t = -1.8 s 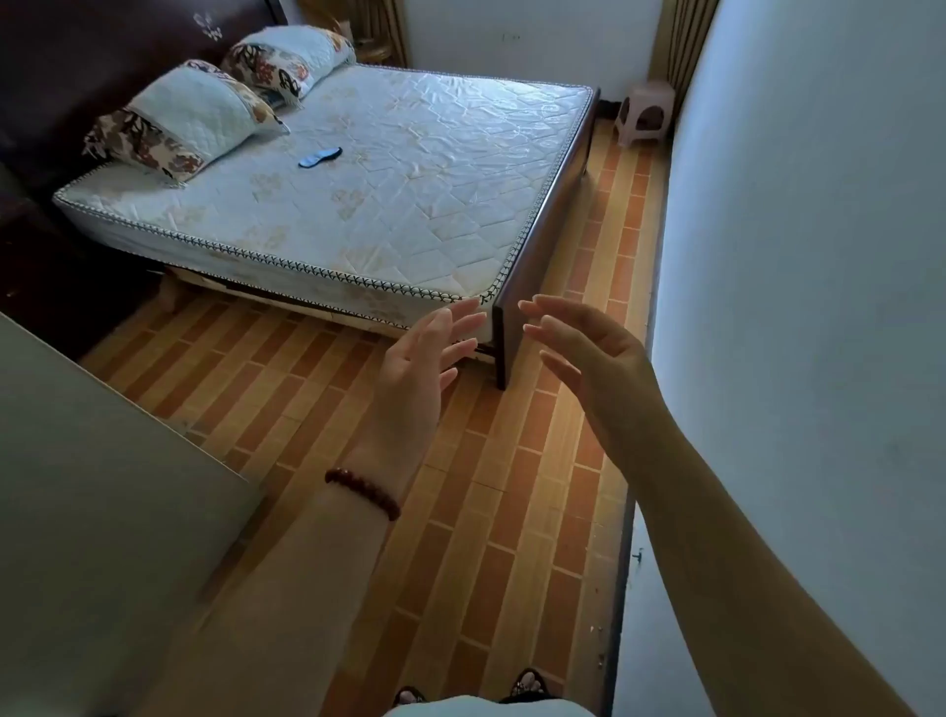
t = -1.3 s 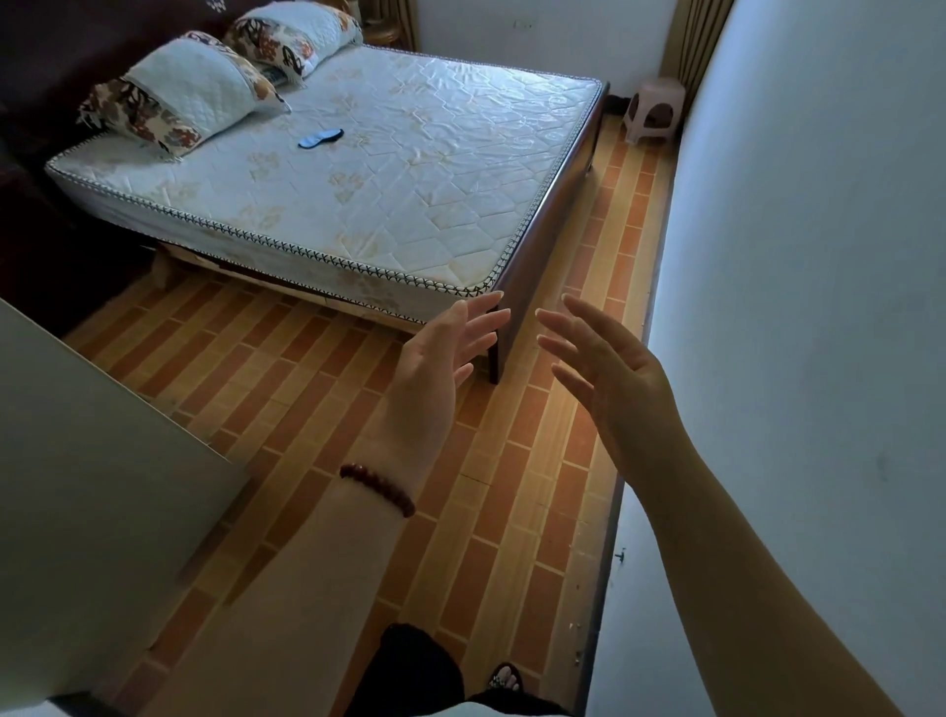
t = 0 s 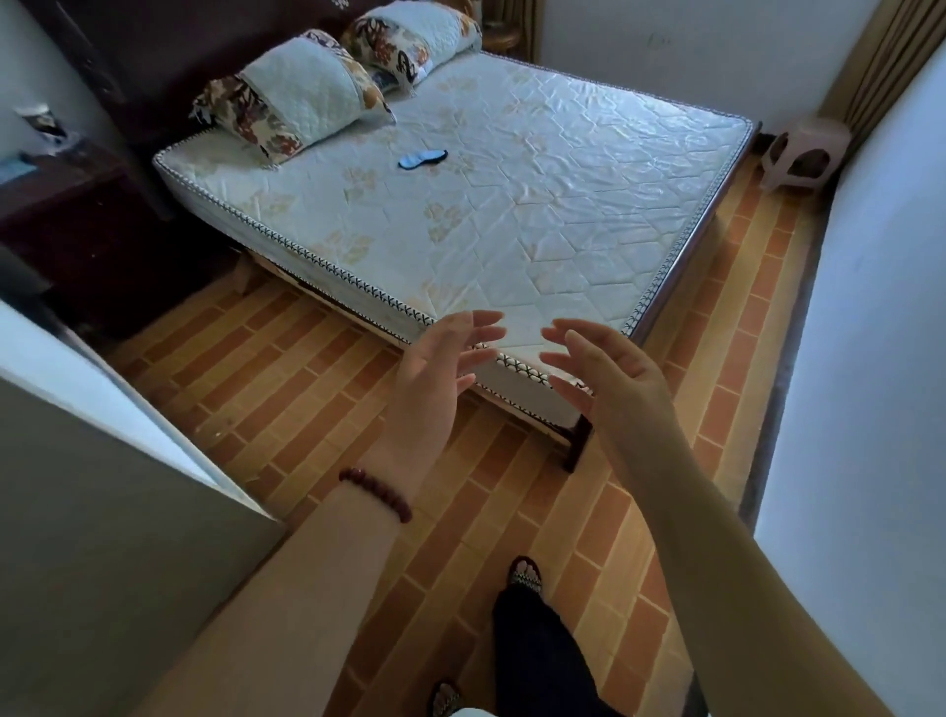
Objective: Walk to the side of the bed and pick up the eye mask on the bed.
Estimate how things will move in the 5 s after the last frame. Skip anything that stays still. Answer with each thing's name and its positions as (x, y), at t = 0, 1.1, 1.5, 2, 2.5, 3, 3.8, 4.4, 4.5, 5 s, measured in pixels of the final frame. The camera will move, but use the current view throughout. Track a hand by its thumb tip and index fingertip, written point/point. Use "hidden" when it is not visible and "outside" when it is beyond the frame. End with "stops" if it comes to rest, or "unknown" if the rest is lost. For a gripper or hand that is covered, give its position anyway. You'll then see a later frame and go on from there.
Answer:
left hand: (469, 311)/(508, 316) (344, 123)/(372, 128) (307, 89)/(332, 98) (305, 41)/(327, 49) (284, 23)/(303, 31) outside/(221, 4) outside outside outside outside
right hand: (566, 334)/(553, 323) (397, 139)/(389, 130) (353, 106)/(346, 100) (344, 59)/(337, 51) (310, 32)/(304, 25) (244, 14)/(239, 7) outside outside outside outside

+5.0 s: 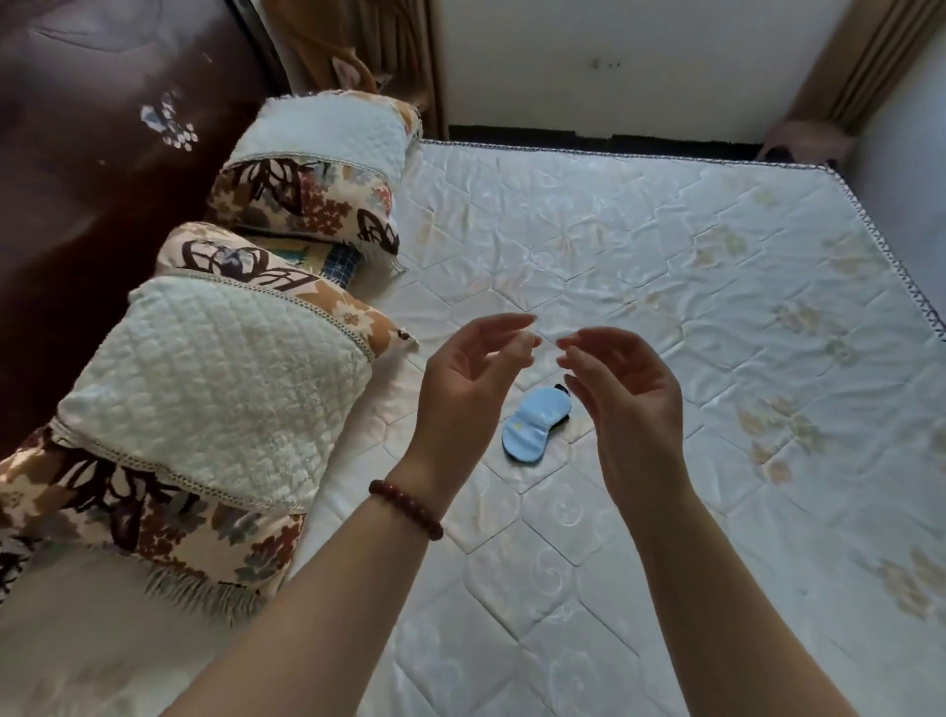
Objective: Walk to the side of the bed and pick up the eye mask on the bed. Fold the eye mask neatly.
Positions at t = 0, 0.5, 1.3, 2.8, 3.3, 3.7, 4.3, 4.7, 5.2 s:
light blue eye mask: (537, 421) (537, 421) (537, 421) (548, 435) (555, 485) (561, 554) (542, 696) (550, 707) (549, 681)
left hand: (526, 334)/(535, 318) (563, 346)/(566, 339) (550, 374)/(555, 371) (534, 437)/(541, 420) (543, 483)/(551, 465) (550, 551)/(562, 530) (530, 694)/(542, 672) (535, 715)/(545, 691) (535, 686)/(534, 661)
right hand: (565, 348)/(578, 334) (581, 360)/(585, 352) (566, 387)/(570, 383) (558, 435)/(560, 419) (570, 480)/(571, 462) (577, 546)/(579, 530) (562, 688)/(561, 673) (571, 702)/(572, 691) (564, 682)/(567, 674)

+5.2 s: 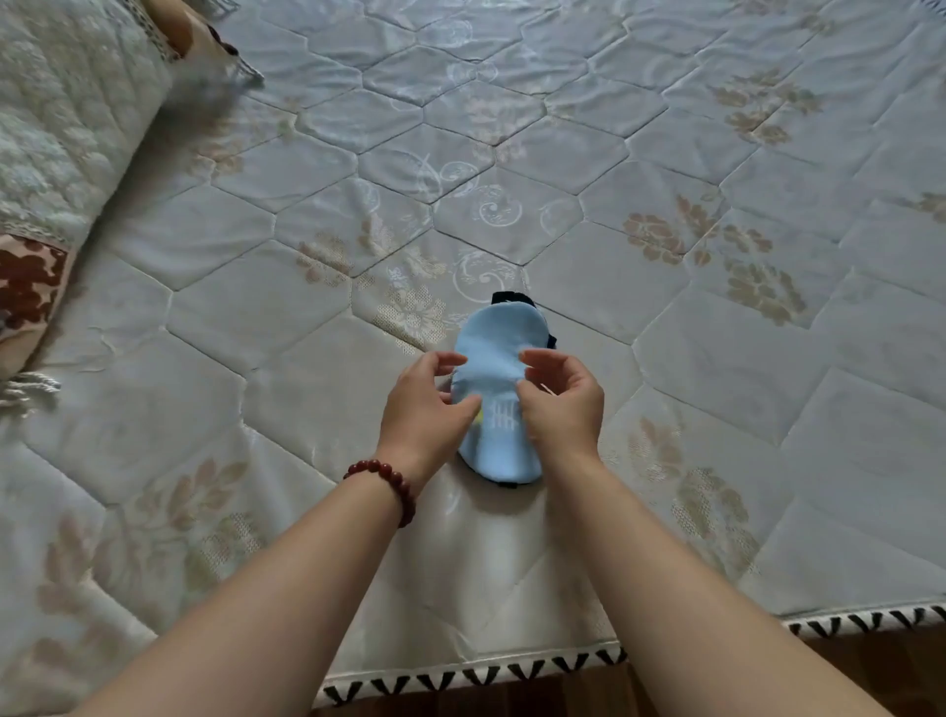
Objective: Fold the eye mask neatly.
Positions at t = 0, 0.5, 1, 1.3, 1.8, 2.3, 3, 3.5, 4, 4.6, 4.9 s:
light blue eye mask: (500, 392) (493, 401) (497, 454) (511, 449) (514, 449) (503, 456) (537, 412) (570, 406) (562, 405) (541, 427) (541, 427)
left hand: (476, 396)/(468, 362) (491, 413)/(475, 359) (493, 468)/(476, 411) (507, 444)/(485, 389) (506, 442)/(485, 411) (492, 412)/(469, 403) (534, 411)/(504, 389) (548, 456)/(547, 456) (530, 430)/(524, 434) (491, 369)/(531, 387) (516, 409)/(530, 398)
right hand: (522, 384)/(522, 354) (520, 394)/(513, 367) (520, 446)/(510, 413) (531, 439)/(526, 402) (525, 421)/(540, 405) (522, 423)/(537, 392) (563, 377)/(552, 376) (597, 371)/(583, 381) (580, 381)/(561, 376) (563, 397)/(552, 400) (560, 406)/(550, 397)

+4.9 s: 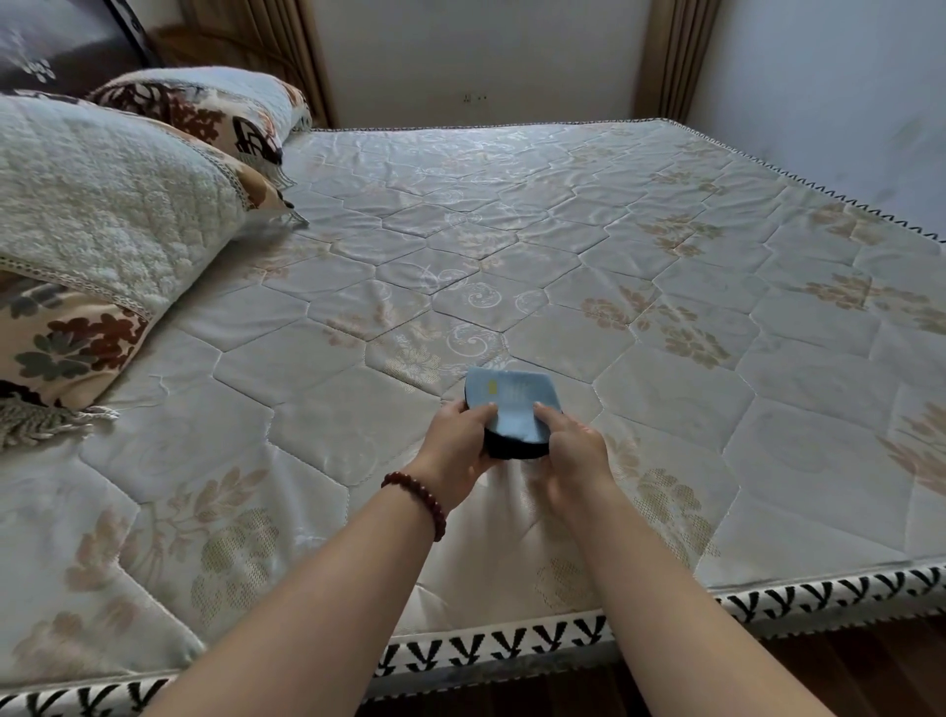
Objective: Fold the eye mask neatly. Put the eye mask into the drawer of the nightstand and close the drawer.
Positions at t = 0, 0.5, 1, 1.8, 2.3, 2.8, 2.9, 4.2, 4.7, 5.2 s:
light blue eye mask: (511, 411) (513, 424) (525, 425) (525, 429) (509, 429) (503, 292) (507, 199) hidden hidden hidden
left hand: (494, 409)/(505, 399) (497, 405)/(505, 411) (508, 395)/(513, 397) (510, 411)/(501, 391) (479, 385)/(484, 382) (453, 247)/(452, 232) (444, 153)/(448, 147) unknown
right hand: (530, 410)/(522, 409) (542, 403)/(517, 401) (541, 402)/(522, 401) (539, 413)/(521, 407) (528, 407)/(509, 391) (537, 252)/(525, 224) (550, 149)/(535, 114) unknown

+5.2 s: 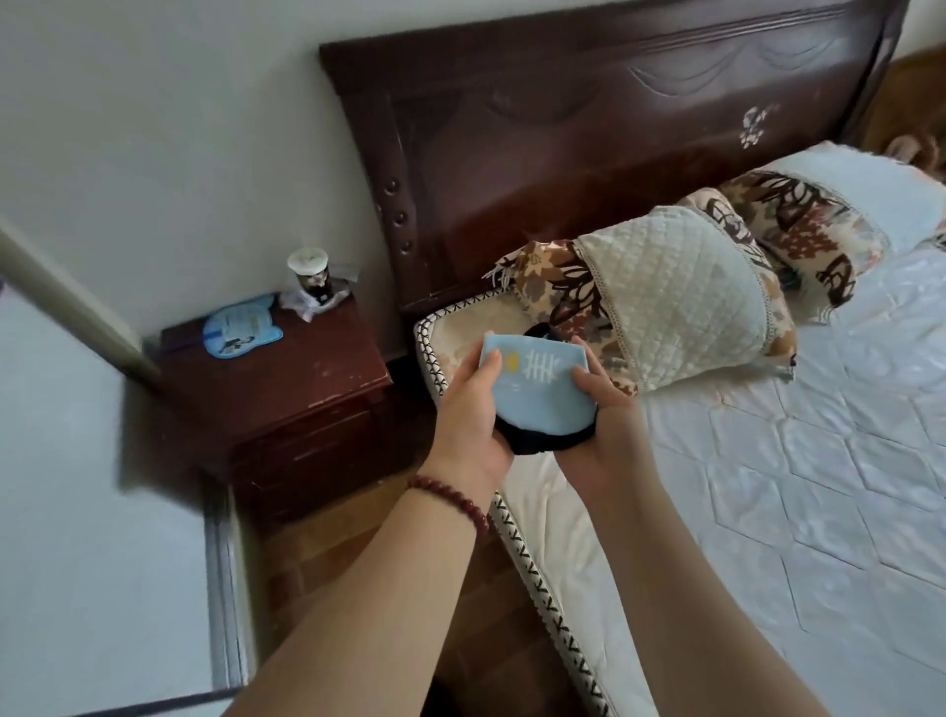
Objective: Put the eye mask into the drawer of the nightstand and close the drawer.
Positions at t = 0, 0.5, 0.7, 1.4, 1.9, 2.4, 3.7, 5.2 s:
light blue eye mask: (538, 390) (360, 320) (323, 309) (195, 306) (237, 367) (285, 438) (305, 464) (299, 476)
left hand: (503, 350)/(509, 336) (332, 288)/(349, 280) (296, 284)/(307, 274) (169, 289)/(171, 276) (218, 355)/(210, 339) (263, 429)/(260, 418) (290, 457)/(285, 451) (292, 470)/(288, 465)
right hand: (565, 369)/(556, 338) (382, 301)/(367, 271) (336, 291)/(336, 271) (207, 287)/(203, 272) (248, 354)/(242, 335) (292, 428)/(289, 415) (317, 449)/(305, 450) (310, 457)/(300, 463)

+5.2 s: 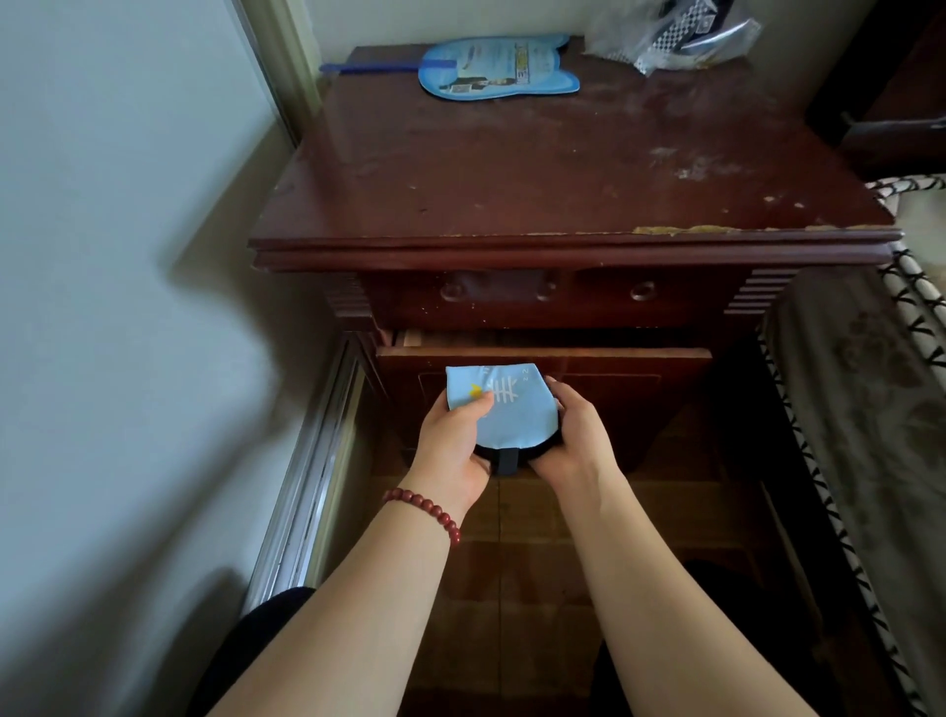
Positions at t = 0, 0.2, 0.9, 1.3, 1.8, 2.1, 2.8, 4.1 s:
light blue eye mask: (501, 411) (491, 405) (479, 380) (497, 371) (516, 370) (502, 367) (513, 371) (537, 381)
dark wooden nightstand drawer: (540, 405) (539, 403) (537, 400) (538, 407) (540, 439) (539, 437) (540, 455) (534, 484)
left hand: (495, 391)/(487, 377) (484, 386)/(474, 372) (475, 366)/(465, 350) (494, 354)/(483, 339) (512, 353)/(495, 340) (500, 352)/(483, 337) (510, 355)/(495, 345) (530, 361)/(529, 355)
right hand: (537, 379)/(510, 382) (553, 381)/(540, 377) (539, 381)/(544, 332) (537, 397)/(535, 350) (552, 404)/(538, 389) (556, 403)/(555, 379) (544, 429)/(551, 412) (568, 369)/(558, 368)

